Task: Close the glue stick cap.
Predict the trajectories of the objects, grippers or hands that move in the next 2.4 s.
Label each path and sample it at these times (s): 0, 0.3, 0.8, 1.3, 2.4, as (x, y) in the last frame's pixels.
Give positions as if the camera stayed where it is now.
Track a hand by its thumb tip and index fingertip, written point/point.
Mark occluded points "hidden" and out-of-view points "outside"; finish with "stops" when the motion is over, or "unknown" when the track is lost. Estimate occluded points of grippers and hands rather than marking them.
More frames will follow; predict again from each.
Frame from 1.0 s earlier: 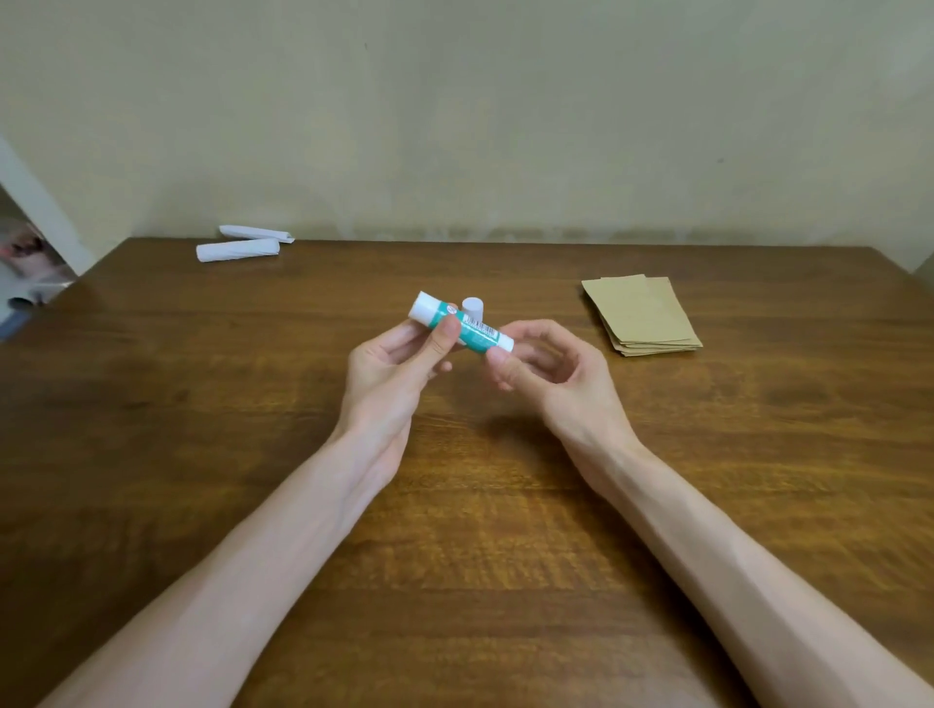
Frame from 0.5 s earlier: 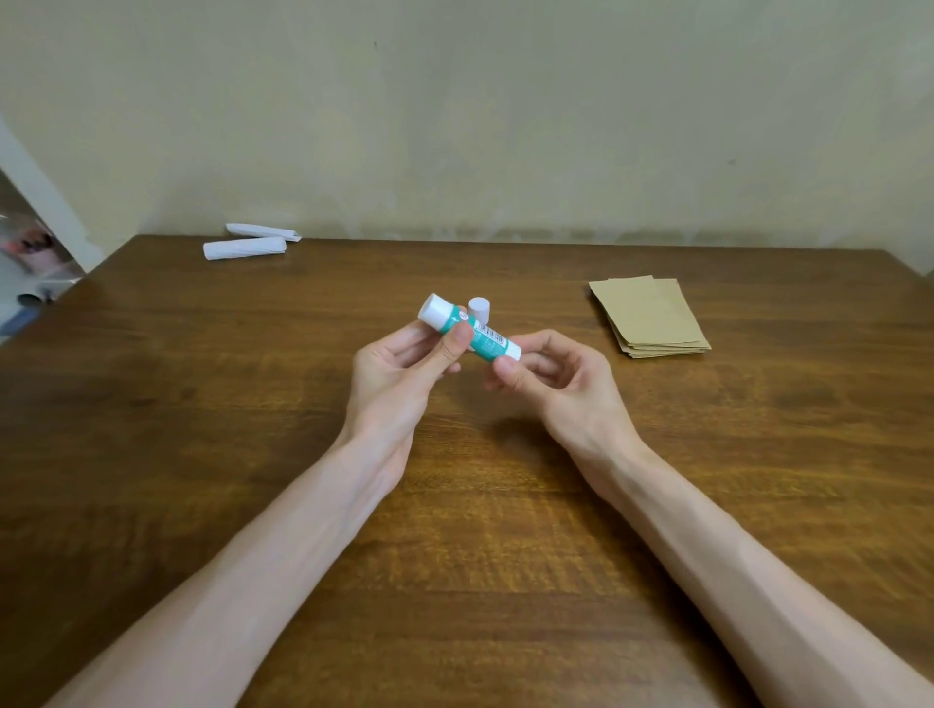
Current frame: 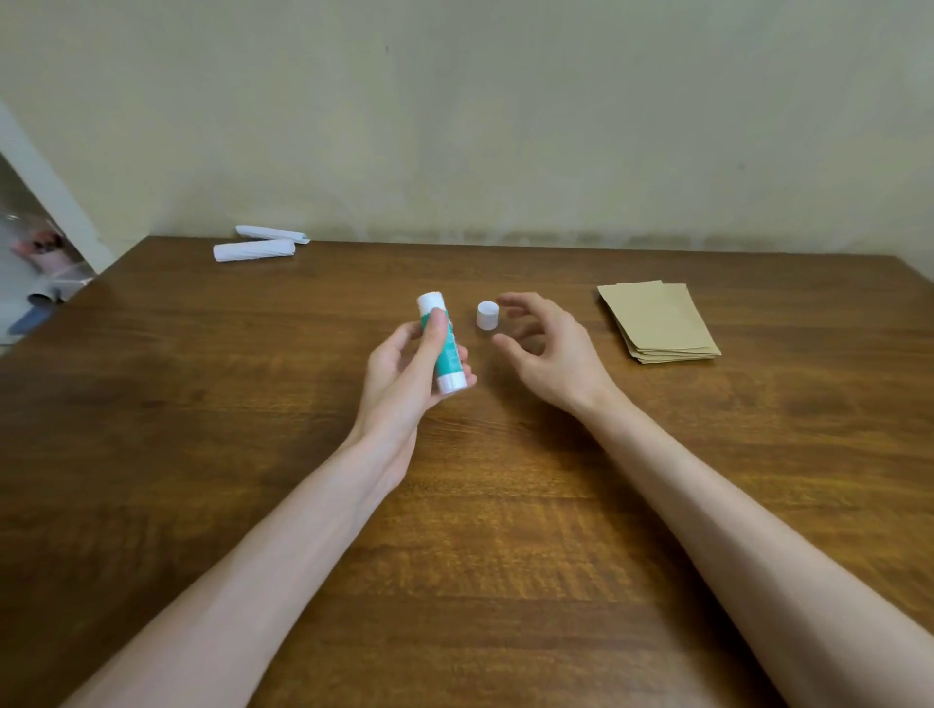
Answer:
teal and white glue stick: (442, 343) (434, 341) (451, 354) (477, 380) (495, 358)
white glue stick cap: (487, 315) (485, 317) (508, 337) (519, 378) (526, 340)
left hand: (441, 315)/(448, 319) (440, 313)/(442, 314) (475, 351)/(473, 332) (486, 385)/(494, 378) (501, 374)/(511, 360)
right hand: (495, 337)/(500, 299) (484, 316)/(496, 312) (517, 338)/(515, 318) (529, 388)/(531, 368) (529, 345)/(526, 323)

